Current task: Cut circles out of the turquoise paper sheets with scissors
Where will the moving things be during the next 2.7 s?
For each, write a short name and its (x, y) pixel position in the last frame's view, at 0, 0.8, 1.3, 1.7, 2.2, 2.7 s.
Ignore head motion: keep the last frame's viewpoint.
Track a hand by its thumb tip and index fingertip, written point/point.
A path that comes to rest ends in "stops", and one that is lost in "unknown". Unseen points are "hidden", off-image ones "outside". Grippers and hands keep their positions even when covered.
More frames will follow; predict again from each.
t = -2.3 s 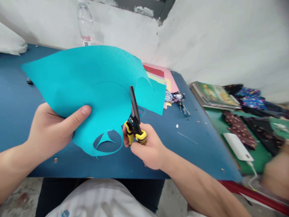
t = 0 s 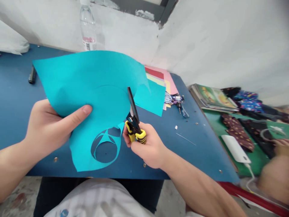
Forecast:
turquoise paper sheet with drawn circle: (95, 93) (109, 93) (97, 93) (95, 95) (94, 95) (90, 96)
left hand: (100, 112)/(84, 107) (103, 108)/(91, 91) (102, 116)/(57, 59) (98, 117)/(59, 54) (104, 123)/(56, 59) (97, 112)/(65, 69)

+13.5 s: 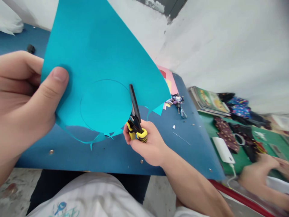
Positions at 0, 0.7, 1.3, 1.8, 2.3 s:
turquoise paper sheet with drawn circle: hidden (115, 77) (117, 64) (93, 68) (97, 72)

